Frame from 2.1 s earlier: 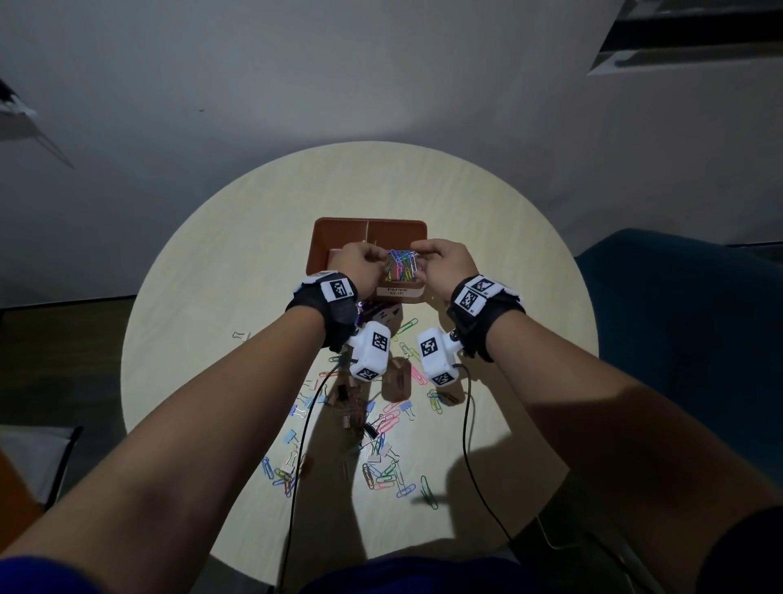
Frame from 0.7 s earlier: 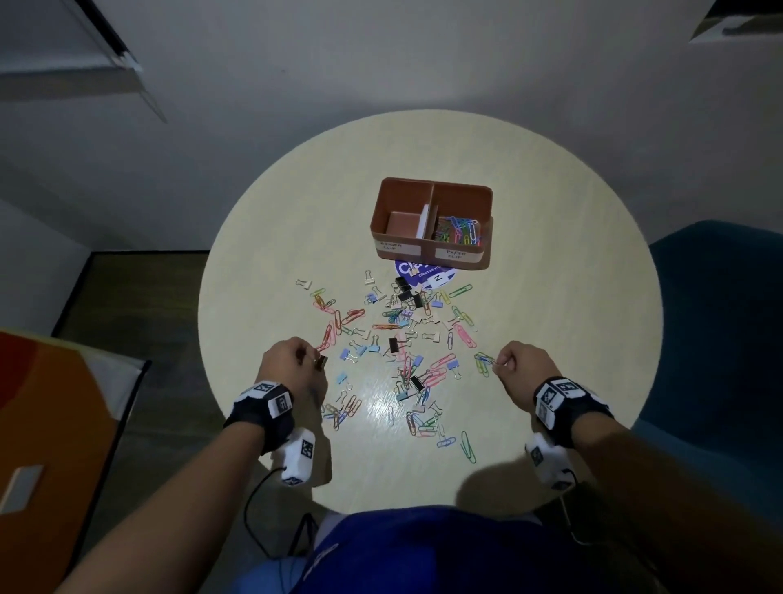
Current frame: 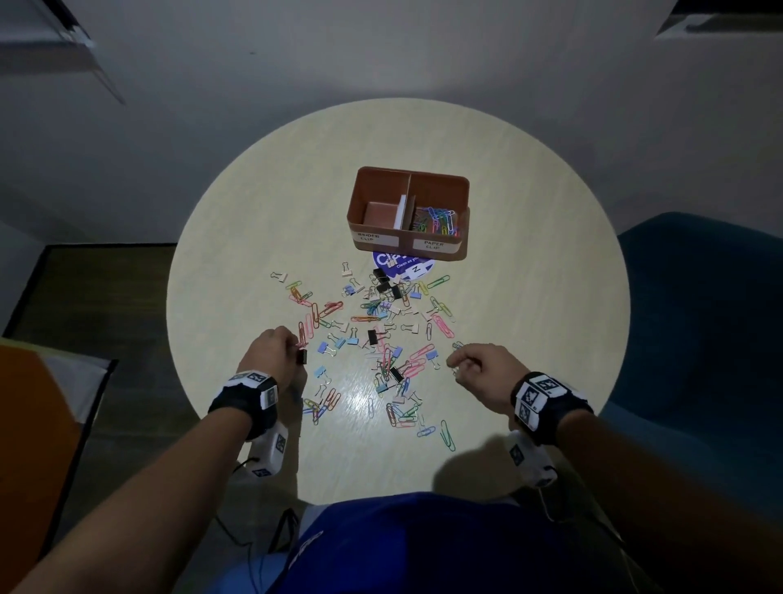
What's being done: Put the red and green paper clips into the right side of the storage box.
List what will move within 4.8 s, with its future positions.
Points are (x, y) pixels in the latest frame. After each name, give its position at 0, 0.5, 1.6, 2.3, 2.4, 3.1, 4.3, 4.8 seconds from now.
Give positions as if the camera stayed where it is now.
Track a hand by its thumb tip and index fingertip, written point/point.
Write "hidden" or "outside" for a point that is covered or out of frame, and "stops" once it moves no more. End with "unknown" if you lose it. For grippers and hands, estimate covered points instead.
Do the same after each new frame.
red paper clips: (301, 333) (295, 327) (299, 337) (346, 314) (357, 291) (399, 229) hidden hidden
green paper clip: (459, 349) (470, 340) (449, 308) (449, 289) (448, 277) (461, 256) hidden hidden
left hand: (290, 344)/(290, 344) (283, 328)/(297, 324) (297, 340)/(288, 345) (341, 325)/(353, 318) (347, 299)/(363, 296) (395, 236)/(402, 240) (385, 410)/(388, 409) (353, 394)/(354, 398)
right hand: (466, 368)/(451, 369) (481, 342)/(469, 342) (450, 314)/(453, 312) (465, 292)/(446, 294) (459, 277)/(445, 280) (465, 259)/(459, 267) (435, 405)/(440, 405) (400, 423)/(401, 416)

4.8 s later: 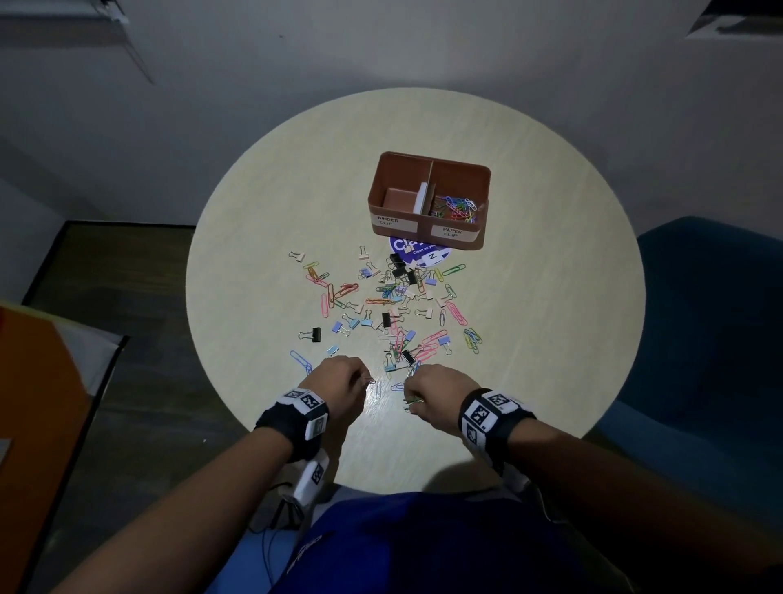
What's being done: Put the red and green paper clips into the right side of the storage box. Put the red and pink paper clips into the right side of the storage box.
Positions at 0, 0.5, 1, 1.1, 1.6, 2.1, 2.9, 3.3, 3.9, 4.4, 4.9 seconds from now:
bunch of green and mixed paper clips: (411, 402) (414, 403) (395, 389) (396, 388) (396, 368) (464, 220) hidden hidden hidden hidden hidden
green paper clip: (454, 269) (454, 269) (454, 269) (454, 269) (454, 269) (454, 269) (454, 269) (449, 280) (455, 290) stops
left hand: (365, 373)/(365, 377) (370, 369)/(374, 370) (372, 391)/(371, 394) (370, 394)/(367, 398) (367, 377)/(362, 392) (422, 220)/(419, 234) (355, 251)/(358, 259) (310, 283)/(317, 289) (343, 286)/(343, 286) (341, 296)/(339, 299) (346, 294)/(342, 296)
right hand: (410, 403)/(411, 397) (414, 401)/(417, 399) (397, 386)/(401, 385) (401, 384)/(401, 381) (397, 370)/(402, 377) (461, 224)/(461, 227) (474, 255)/(461, 255) (462, 283)/(453, 274) (474, 295)/(464, 298) (473, 305)/(464, 301) (466, 293)/(463, 296)

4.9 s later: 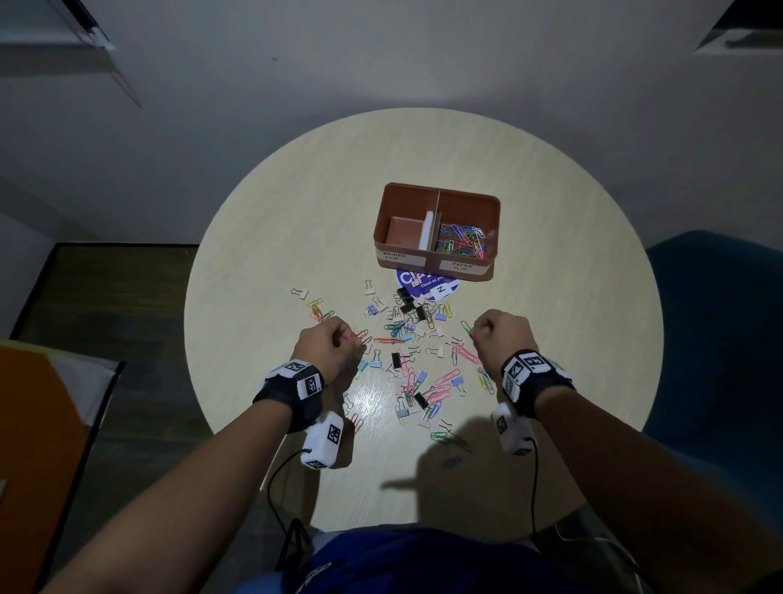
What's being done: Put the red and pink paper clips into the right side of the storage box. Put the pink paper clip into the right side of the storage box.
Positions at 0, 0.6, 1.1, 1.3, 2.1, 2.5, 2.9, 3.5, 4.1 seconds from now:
bunch of red paper clips: (361, 336) (375, 328) (449, 223) hidden hidden hidden hidden hidden hidden
green paper clip: (467, 328) (466, 332) (487, 245) (486, 231) hidden hidden hidden hidden hidden
bunch of pink paper clips: (466, 354) (466, 354) (466, 354) (466, 354) (466, 354) (459, 358) (451, 352) (455, 362) (449, 366)
left hand: (355, 338)/(351, 341) (370, 326)/(373, 328) (448, 220)/(447, 231) (456, 211)/(454, 213) (339, 328)/(346, 333) (334, 348)/(324, 347) (324, 349)/(329, 350) (366, 353)/(364, 352) (320, 324)/(329, 327)
right hand: (480, 331)/(477, 334) (476, 340)/(480, 342) (491, 249)/(487, 249) (491, 232)/(488, 231) (471, 357)/(475, 351) (482, 355)/(473, 363) (467, 354)/(454, 355) (463, 370)/(460, 370) (458, 376)/(451, 375)

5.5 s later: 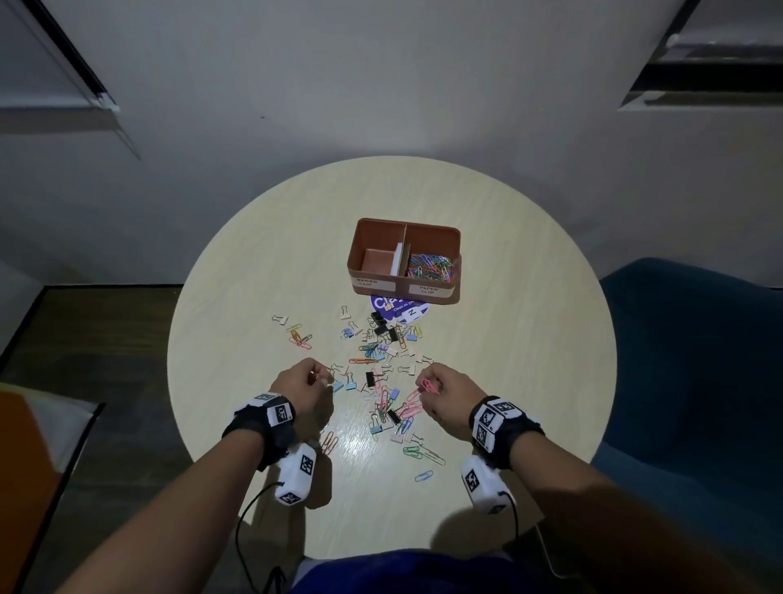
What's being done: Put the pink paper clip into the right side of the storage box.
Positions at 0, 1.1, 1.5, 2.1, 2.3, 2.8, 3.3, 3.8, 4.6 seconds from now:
bunch of pink paper clips: (429, 386) (412, 396) (375, 412) (366, 421) (364, 424) (356, 432) (374, 424) (392, 416) (447, 275)
left hand: (325, 379)/(328, 380) (291, 399)/(295, 398) (311, 449)/(313, 437) (298, 438)/(291, 437) (306, 443)/(297, 440) (303, 440)/(297, 440) (328, 469)/(320, 462) (338, 460)/(328, 460) (403, 273)/(402, 282)
right hand: (426, 395)/(420, 388) (418, 403)/(414, 407) (385, 422)/(379, 426) (332, 440)/(329, 425) (330, 442)/(336, 434) (348, 440)/(351, 441) (356, 442)/(350, 450) (390, 427)/(376, 421) (451, 289)/(444, 280)

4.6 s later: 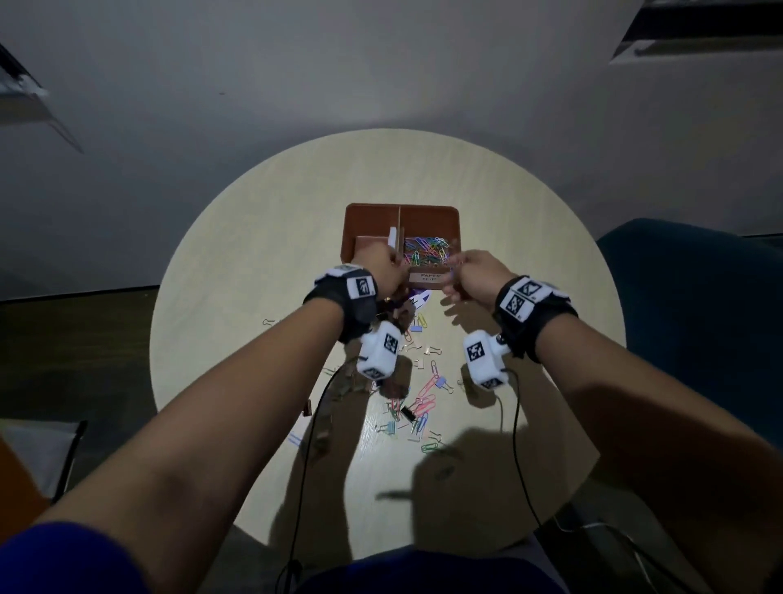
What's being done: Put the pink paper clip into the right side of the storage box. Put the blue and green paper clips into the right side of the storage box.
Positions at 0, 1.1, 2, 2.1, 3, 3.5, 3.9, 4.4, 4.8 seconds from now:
left hand: (406, 264)/(405, 273) (335, 393)/(335, 403) (319, 453)/(311, 455) (320, 453)/(312, 454) (327, 437)/(328, 438) (304, 435)/(315, 421) (290, 433)/(299, 438) (293, 429)/(293, 439) (315, 451)/(294, 440)
right hand: (459, 276)/(449, 266) (454, 412)/(445, 417) (446, 431)/(437, 431) (438, 444)/(436, 432) (442, 443)/(441, 444) (444, 434)/(440, 434) (430, 416)/(422, 417) (429, 415)/(421, 408) (443, 414)/(429, 416)

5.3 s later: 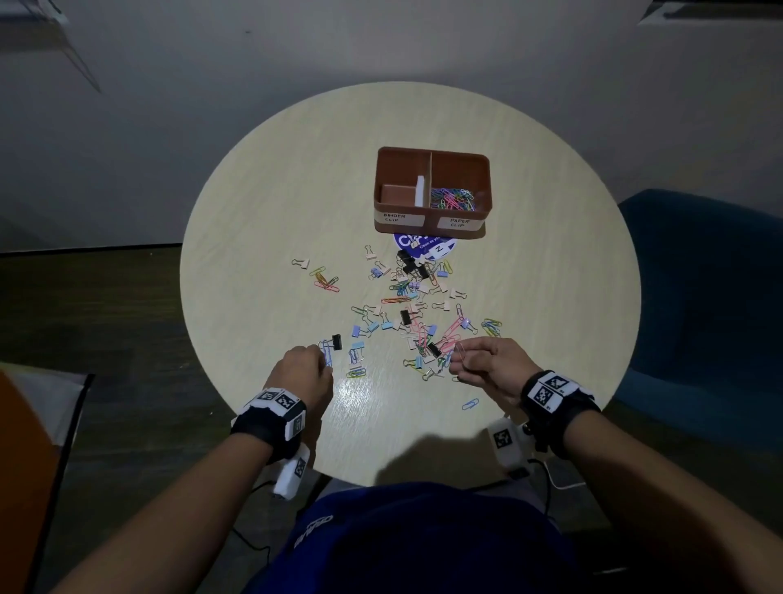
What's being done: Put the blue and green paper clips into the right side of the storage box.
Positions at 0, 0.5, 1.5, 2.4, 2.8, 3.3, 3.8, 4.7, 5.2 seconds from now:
blue and green paper clips: (327, 353) hidden hidden hidden hidden hidden (344, 363) (371, 370) (373, 357)
left hand: (326, 364)/(318, 369) (322, 348)/(332, 357) (349, 361)/(344, 364) (340, 352)/(338, 351) (332, 353)/(334, 350) (333, 348)/(326, 354) (359, 361)/(355, 369) (372, 369)/(371, 379) (381, 361)/(390, 365)
right hand: (466, 365)/(456, 352) (471, 353)/(468, 356) (472, 378)/(471, 383) (462, 376)/(461, 381) (461, 373)/(462, 378) (458, 372)/(464, 380) (471, 370)/(467, 378) (477, 380)/(479, 385) (475, 395)/(472, 392)

